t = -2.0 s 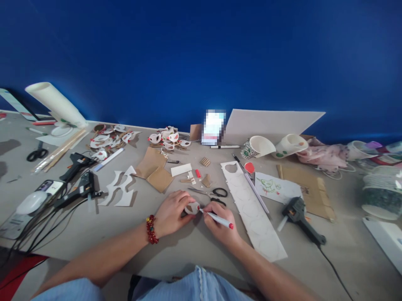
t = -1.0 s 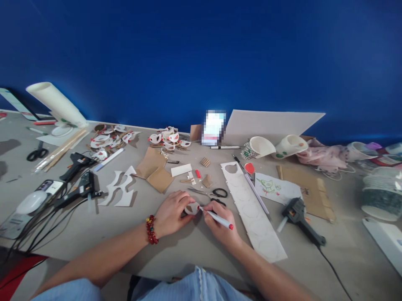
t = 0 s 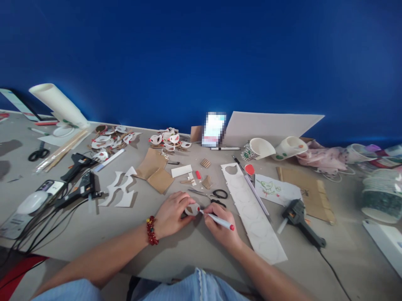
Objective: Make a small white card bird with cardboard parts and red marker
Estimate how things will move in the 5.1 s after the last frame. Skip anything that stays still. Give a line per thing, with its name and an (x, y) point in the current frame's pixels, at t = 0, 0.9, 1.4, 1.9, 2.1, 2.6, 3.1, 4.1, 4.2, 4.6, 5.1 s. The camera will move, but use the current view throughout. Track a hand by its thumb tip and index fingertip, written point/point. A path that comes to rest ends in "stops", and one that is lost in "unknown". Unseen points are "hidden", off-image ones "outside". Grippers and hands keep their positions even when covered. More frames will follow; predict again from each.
small white card bird: (192, 209) (192, 210) (192, 210) (192, 210) (192, 210) (192, 209) (192, 210) (194, 202) (192, 202) stops
white marker with red ends: (218, 219) (218, 219) (217, 219) (217, 219) (218, 219) (218, 219) (227, 222) (225, 174) (221, 175) (217, 173) (204, 179)
left hand: (196, 215)/(195, 206) (196, 215)/(196, 207) (196, 215)/(196, 206) (196, 215)/(195, 206) (197, 215)/(195, 206) (196, 215)/(195, 206) (193, 215)/(195, 206) (192, 207)/(197, 197) (190, 206)/(196, 196) (189, 206)/(192, 195) (190, 205)/(192, 195)
right hand: (208, 214)/(205, 218) (208, 214)/(205, 217) (208, 214)/(206, 218) (208, 213)/(205, 217) (208, 214)/(205, 217) (207, 214)/(205, 217) (213, 209)/(208, 202) (225, 169)/(219, 165) (223, 169)/(216, 165) (219, 168)/(210, 164) (200, 179)/(199, 171)

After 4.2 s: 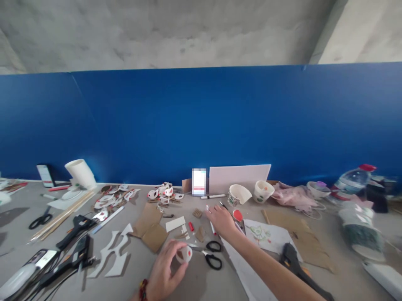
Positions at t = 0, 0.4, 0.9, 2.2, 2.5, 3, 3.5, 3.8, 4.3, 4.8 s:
small white card bird: (184, 254) (183, 252) (182, 252) (194, 271) (194, 271) (193, 271) (192, 272) (193, 271) (196, 267) (197, 266)
white marker with red ends: (211, 222) (207, 221) (195, 228) (231, 254) (228, 254) (228, 257) (202, 205) (202, 212) (205, 212) (205, 212)
red marker cap: (191, 227) (191, 227) (191, 227) (196, 250) (200, 256) (205, 261) (210, 240) (212, 230) (216, 216) (216, 216)
left hand: (184, 262)/(188, 247) (182, 262)/(185, 247) (183, 259)/(184, 246) (195, 251)/(198, 253) (200, 259)/(202, 259) (206, 266)/(209, 265) (197, 285)/(196, 253) (193, 281)/(196, 268) (193, 277)/(196, 259) (199, 276)/(197, 258)
right hand: (213, 216)/(207, 213) (209, 216)/(202, 213) (193, 229)/(191, 221) (219, 247)/(213, 248) (215, 246)/(209, 251) (223, 245)/(202, 249) (206, 207)/(204, 204) (206, 213)/(203, 209) (206, 263)/(209, 274) (207, 258)/(211, 273)

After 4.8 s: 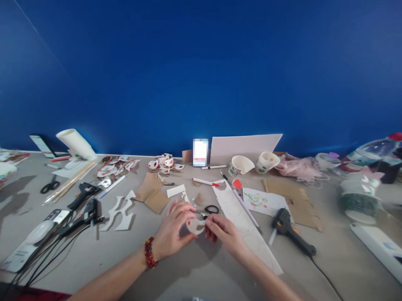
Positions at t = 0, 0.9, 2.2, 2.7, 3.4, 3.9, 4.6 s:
small corrugated cardboard scrap: (197, 184) (197, 184) hidden (205, 207) (201, 216) (188, 184) (189, 178)
left hand: (197, 233)/(196, 219) (192, 233)/(195, 218) (195, 179)/(194, 184) (197, 202)/(199, 206) (199, 215)/(196, 223) (186, 184)/(188, 185) (197, 193)/(197, 196)
right hand: (205, 220)/(208, 230) (204, 227)/(203, 230) (209, 225)/(207, 228) (211, 215)/(209, 212) (203, 219)/(210, 224) (203, 228)/(202, 233) (205, 226)/(205, 231)

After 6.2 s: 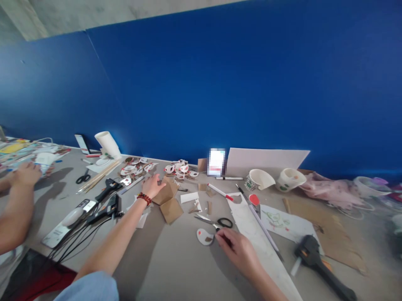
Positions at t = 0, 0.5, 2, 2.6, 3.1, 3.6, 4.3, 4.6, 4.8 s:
corrugated brown cardboard sheet: (164, 192) (160, 186) (206, 194) (209, 205) (205, 214) (199, 214) (199, 213) (205, 207) (206, 200)
left hand: (166, 183)/(162, 177) (157, 173)/(154, 173) (196, 189)/(199, 191) (199, 199)/(206, 200) (200, 194)/(202, 187) (195, 188)/(194, 185) (193, 190)/(194, 183) (212, 220)/(210, 193) (197, 206)/(206, 193)
right hand: (220, 234)/(220, 242) (220, 233)/(220, 240) (219, 196)/(217, 195) (215, 207)/(210, 201) (214, 201)/(215, 203) (221, 192)/(210, 199) (214, 205)/(215, 206) (213, 202)/(215, 205) (214, 202)/(212, 199)

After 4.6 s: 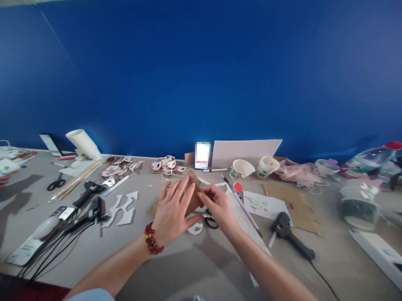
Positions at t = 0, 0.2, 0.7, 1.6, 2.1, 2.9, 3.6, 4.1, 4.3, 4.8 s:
black-handled scissors: (210, 219) (210, 219) (210, 219) (204, 215) (216, 208) (201, 214) stops
corrugated brown cardboard sheet: (189, 197) (190, 191) (183, 202) (170, 189) (170, 190) (173, 195) stops
left hand: (198, 211)/(196, 186) (184, 199)/(192, 186) (176, 191)/(184, 185) (167, 194)/(171, 199) (166, 196)/(169, 202) (169, 200)/(173, 204) (170, 199)/(174, 201) stops
right hand: (198, 193)/(201, 196) (199, 193)/(198, 191) (202, 192)/(209, 194) (214, 219)/(212, 216) (216, 217)/(216, 217) (203, 225)/(205, 226) (201, 221)/(206, 227) (200, 222)/(208, 230) (199, 222)/(207, 230) (198, 219)/(207, 227)

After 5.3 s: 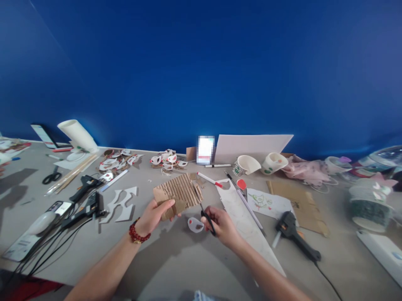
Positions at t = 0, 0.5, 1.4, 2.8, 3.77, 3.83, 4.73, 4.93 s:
black-handled scissors: (203, 212) (203, 209) (209, 187) (207, 183) (202, 187) (202, 187) (209, 186) (211, 185)
corrugated brown cardboard sheet: (177, 195) (179, 195) (180, 197) (175, 194) (181, 197) (181, 197) (188, 204) (187, 204)
left hand: (175, 200)/(178, 199) (177, 201)/(179, 200) (179, 203)/(181, 198) (174, 199)/(178, 198) (178, 204)/(182, 200) (178, 204)/(181, 200) (180, 209)/(188, 197) (175, 205)/(184, 193)
right hand: (199, 218)/(210, 224) (198, 213)/(208, 222) (202, 197)/(205, 193) (206, 189)/(209, 187) (202, 195)/(204, 190) (204, 194)/(205, 190) unknown

